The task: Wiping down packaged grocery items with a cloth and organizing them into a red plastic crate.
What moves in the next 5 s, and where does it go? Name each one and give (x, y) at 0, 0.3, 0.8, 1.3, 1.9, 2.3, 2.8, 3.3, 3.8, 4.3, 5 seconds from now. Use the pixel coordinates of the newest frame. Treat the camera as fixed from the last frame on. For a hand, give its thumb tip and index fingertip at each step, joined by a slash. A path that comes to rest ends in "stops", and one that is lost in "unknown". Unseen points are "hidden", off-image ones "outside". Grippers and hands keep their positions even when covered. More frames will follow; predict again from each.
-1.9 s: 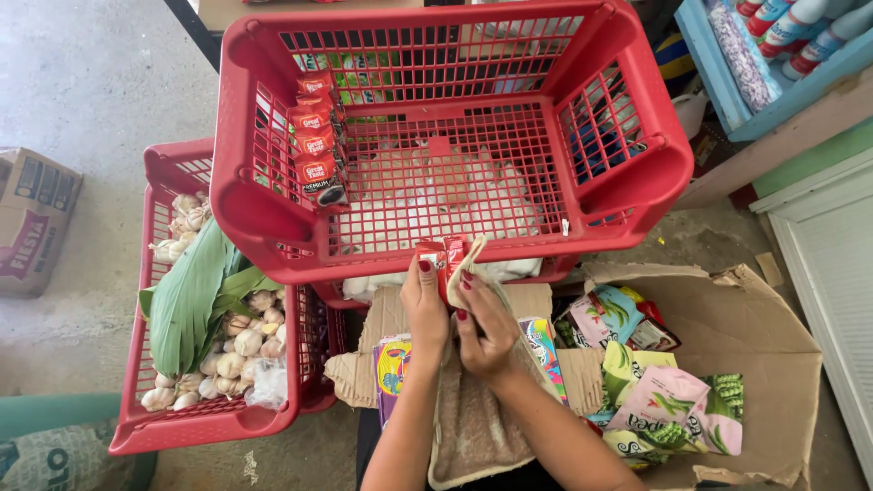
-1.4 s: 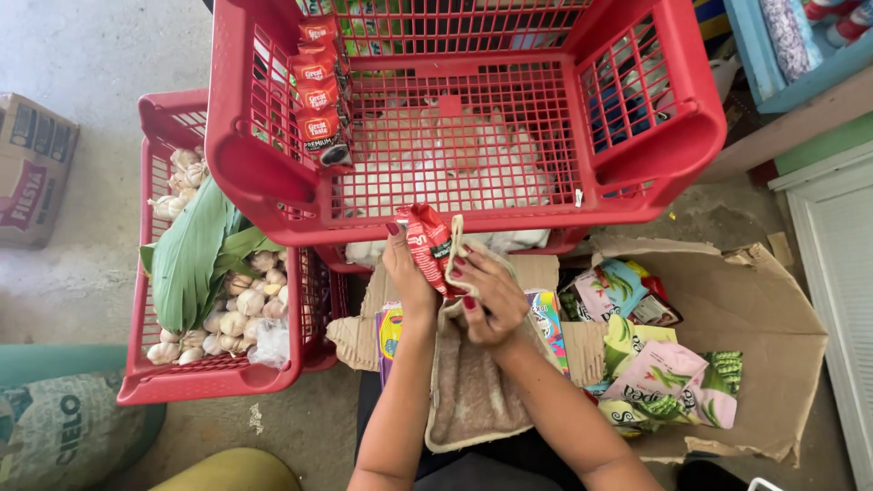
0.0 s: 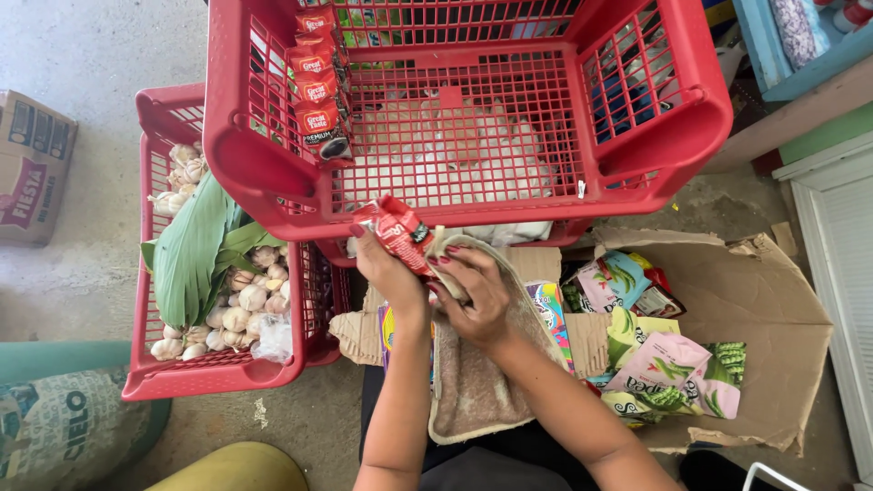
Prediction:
red coffee sachet pack: (398, 236) (408, 233) (395, 238) (414, 222) (395, 227) (352, 267) (345, 358) (372, 368) (398, 375) (363, 425) (331, 449)
beige star-patterned cloth: (480, 361) (479, 362) (475, 358) (479, 348) (481, 360) (509, 371) (546, 360) (550, 366) (576, 408) (607, 463) outside
purple grape drink carton with open cardboard flaps: (467, 338) (467, 338) (467, 338) (467, 338) (467, 338) (467, 338) (467, 338) (486, 343) (515, 373) (516, 423) (499, 475)
left hand: (350, 223)/(388, 227) (378, 220)/(410, 219) (354, 235)/(368, 219) (418, 228)/(393, 206) (401, 232)/(367, 210) (350, 257)/(333, 233) (358, 349)/(338, 345) (364, 350)/(377, 341) (416, 373)/(411, 350) (380, 434)/(384, 385) (351, 459)/(332, 391)
right hand: (429, 283)/(442, 262) (427, 286)/(427, 260) (434, 270)/(445, 253) (495, 228)/(508, 213) (471, 265)/(466, 239) (543, 232)/(561, 202) (613, 334)/(610, 315) (627, 331)/(646, 330) (620, 386)/(641, 364) (686, 437)/(680, 412) outside/(697, 482)

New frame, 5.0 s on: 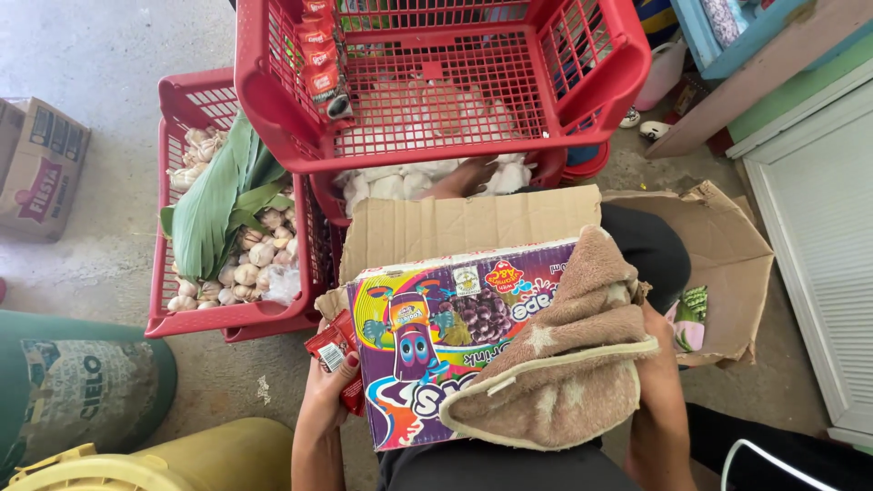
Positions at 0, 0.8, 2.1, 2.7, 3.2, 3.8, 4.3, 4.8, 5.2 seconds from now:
red coffee sachet pack: (336, 357) (332, 361) (361, 308) (350, 348) (349, 344) (337, 327) (354, 307) (354, 338) (357, 326)
beige star-patterned cloth: (565, 357) (566, 363) (532, 307) (532, 325) (525, 319) (511, 299) (519, 298) (517, 333) (533, 311)
purple grape drink carton with open cardboard flaps: (477, 331) (476, 338) (470, 289) (461, 312) (452, 305) (446, 288) (457, 287) (456, 316) (459, 316)
left hand: (354, 357)/(334, 317) (348, 364)/(325, 317) (382, 308)/(350, 275) (377, 348)/(332, 308) (370, 344)/(324, 311) (360, 319)/(317, 293) (375, 295)/(368, 287) (376, 327)/(372, 322) (379, 324)/(358, 302)
right hand: (642, 349)/(622, 296) (639, 353)/(618, 294) (576, 270)/(578, 269) (560, 289)/(563, 283) (553, 279)/(577, 252) (528, 284)/(558, 244) (551, 289)/(548, 270) (539, 321)/(544, 283) (558, 292)/(577, 268)

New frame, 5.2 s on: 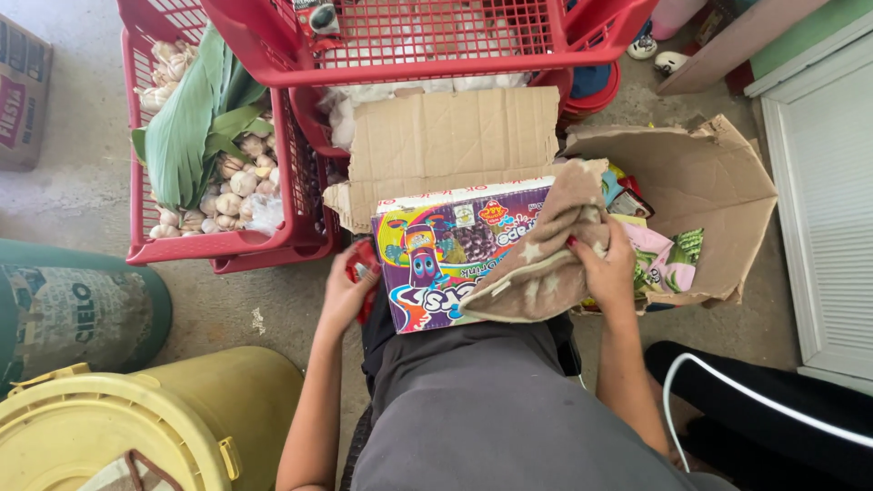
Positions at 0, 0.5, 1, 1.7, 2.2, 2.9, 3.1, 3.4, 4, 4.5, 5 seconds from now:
red coffee sachet pack: (363, 270) (444, 234) (436, 230) (445, 263) (449, 251) (420, 245) (459, 282) (441, 251) (457, 276) (463, 272) (454, 246)
beige star-patterned cloth: (546, 259) (454, 277) (450, 271) (509, 254) (491, 275) (452, 304) (490, 279) (464, 309) (499, 283) (520, 275) (471, 309)
left hand: (386, 268)/(364, 245) (428, 231)/(437, 215) (410, 220)/(434, 230) (401, 244)/(427, 234) (450, 256)/(439, 218) (386, 228)/(413, 236) (435, 250)/(467, 255) (410, 223)/(427, 212) (426, 234)/(446, 231) (427, 236)/(443, 223) (420, 233)/(434, 218)
right hand: (574, 239)/(595, 215) (471, 336)/(472, 276) (453, 304)/(450, 286) (509, 254)/(517, 225) (478, 293)/(491, 262) (451, 329)/(455, 295) (486, 299)/(497, 264) (457, 334)/(466, 305) (493, 300)/(504, 272) (505, 296)/(526, 266) (454, 333)/(474, 304)

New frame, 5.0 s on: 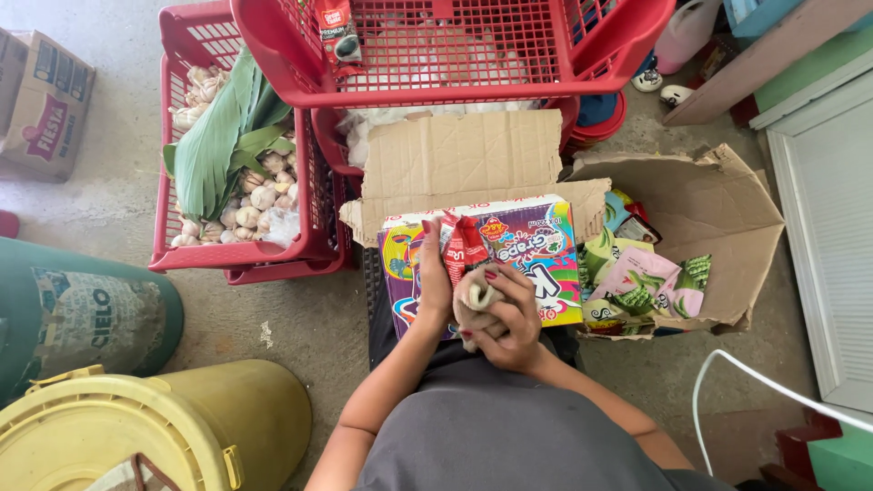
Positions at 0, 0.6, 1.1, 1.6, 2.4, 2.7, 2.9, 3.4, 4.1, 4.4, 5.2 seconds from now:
red coffee sachet pack: (461, 245) (427, 242) (440, 237) (470, 274) (459, 271) (476, 282) (439, 251) (464, 250) (486, 266) (495, 268) (487, 271)
beige star-patterned cloth: (476, 303) (460, 314) (465, 285) (508, 295) (499, 306) (512, 290) (484, 305) (508, 314) stops
left hand: (428, 231)/(442, 219) (388, 213)/(410, 214) (400, 214)/(425, 217) (445, 230)/(473, 240) (439, 233)/(448, 224) (460, 240)/(481, 242) (431, 206)/(432, 200) (449, 241)/(440, 223) (456, 266)/(447, 275) (472, 278)/(455, 271) (475, 264)/(483, 226)
right hand: (458, 328)/(479, 300) (460, 313)/(458, 292) (469, 293)/(471, 262) (499, 296)/(498, 268) (492, 299)/(493, 276) (499, 282)/(504, 256) (487, 305)/(484, 273) (480, 284)/(474, 256) (531, 257)/(530, 289) (540, 253)/(538, 281) (493, 312)/(493, 243)

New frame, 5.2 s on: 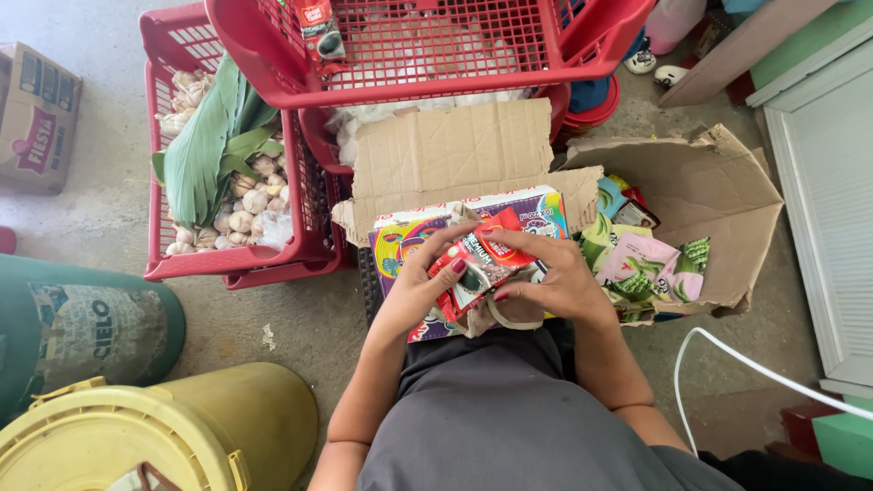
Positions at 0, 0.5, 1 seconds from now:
left hand: (466, 257)/(473, 218) (486, 320)/(483, 235) (470, 299)/(467, 241)
right hand: (487, 304)/(484, 235) (505, 288)/(500, 245) (573, 221)/(552, 197)

